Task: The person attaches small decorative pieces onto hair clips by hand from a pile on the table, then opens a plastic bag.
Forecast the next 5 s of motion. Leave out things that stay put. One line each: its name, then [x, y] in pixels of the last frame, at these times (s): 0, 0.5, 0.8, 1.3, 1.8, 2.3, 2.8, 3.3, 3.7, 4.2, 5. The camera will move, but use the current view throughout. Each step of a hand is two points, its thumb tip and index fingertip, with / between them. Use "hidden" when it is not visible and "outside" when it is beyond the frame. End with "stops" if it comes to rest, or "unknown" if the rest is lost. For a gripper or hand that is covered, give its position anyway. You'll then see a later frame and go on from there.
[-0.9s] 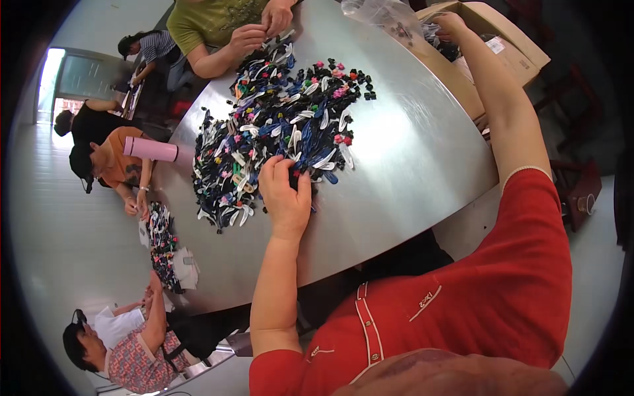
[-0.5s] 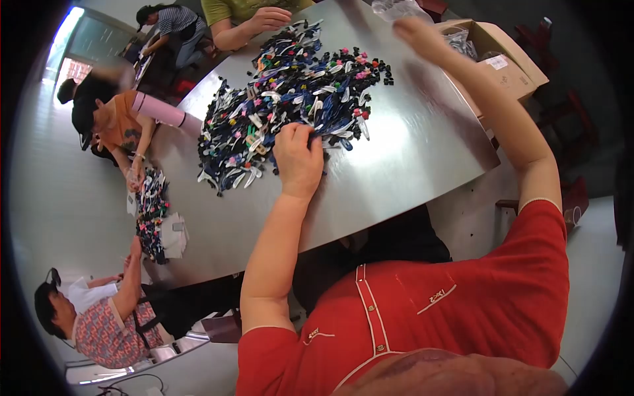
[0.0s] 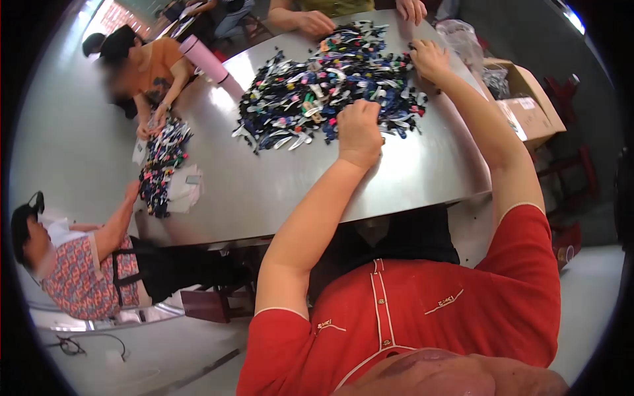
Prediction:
pile of assorted hair clips: [327, 91] [336, 94] [328, 94] [310, 93] [313, 94] [310, 97] [305, 97] [308, 98] [339, 88] [354, 87] [333, 82]
left hand: [375, 119]/[379, 111] [305, 75]/[284, 72] [321, 83]/[314, 82] [356, 123]/[354, 114] [363, 129]/[341, 98] [364, 129]/[358, 115] [363, 131]/[358, 115] [365, 134]/[359, 122] [350, 131]/[346, 113] [354, 127]/[352, 106] [364, 122]/[353, 105]
right hand: [410, 54]/[414, 44] [324, 82]/[327, 63] [336, 90]/[331, 79] [376, 127]/[366, 104] [380, 106]/[376, 82] [367, 97]/[359, 86] [369, 103]/[360, 91] [366, 113]/[355, 104] [375, 109]/[371, 106] [521, 68]/[520, 67] [522, 67]/[525, 66]

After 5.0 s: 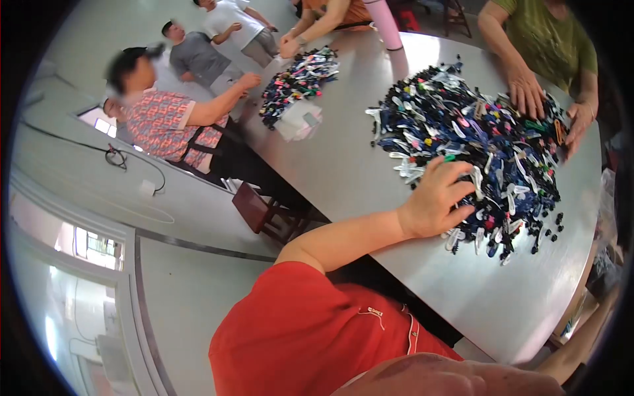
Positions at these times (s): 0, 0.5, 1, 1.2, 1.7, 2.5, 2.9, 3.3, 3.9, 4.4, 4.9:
pile of assorted hair clips: [474, 153] [422, 144] stops
small clear plastic bag: hidden hidden [511, 188] [504, 189] [489, 208] [470, 187] [483, 190] [501, 205] [473, 189] [472, 193] [469, 196]
left hand: [468, 213]/[472, 191] [506, 264]/[510, 225] [492, 193]/[491, 200] [485, 178]/[483, 177] [487, 197]/[501, 191] [459, 167]/[460, 153] [476, 187]/[467, 183] [482, 221]/[471, 213] [468, 171]/[453, 173] [465, 180]/[452, 177] [451, 180]/[446, 164]

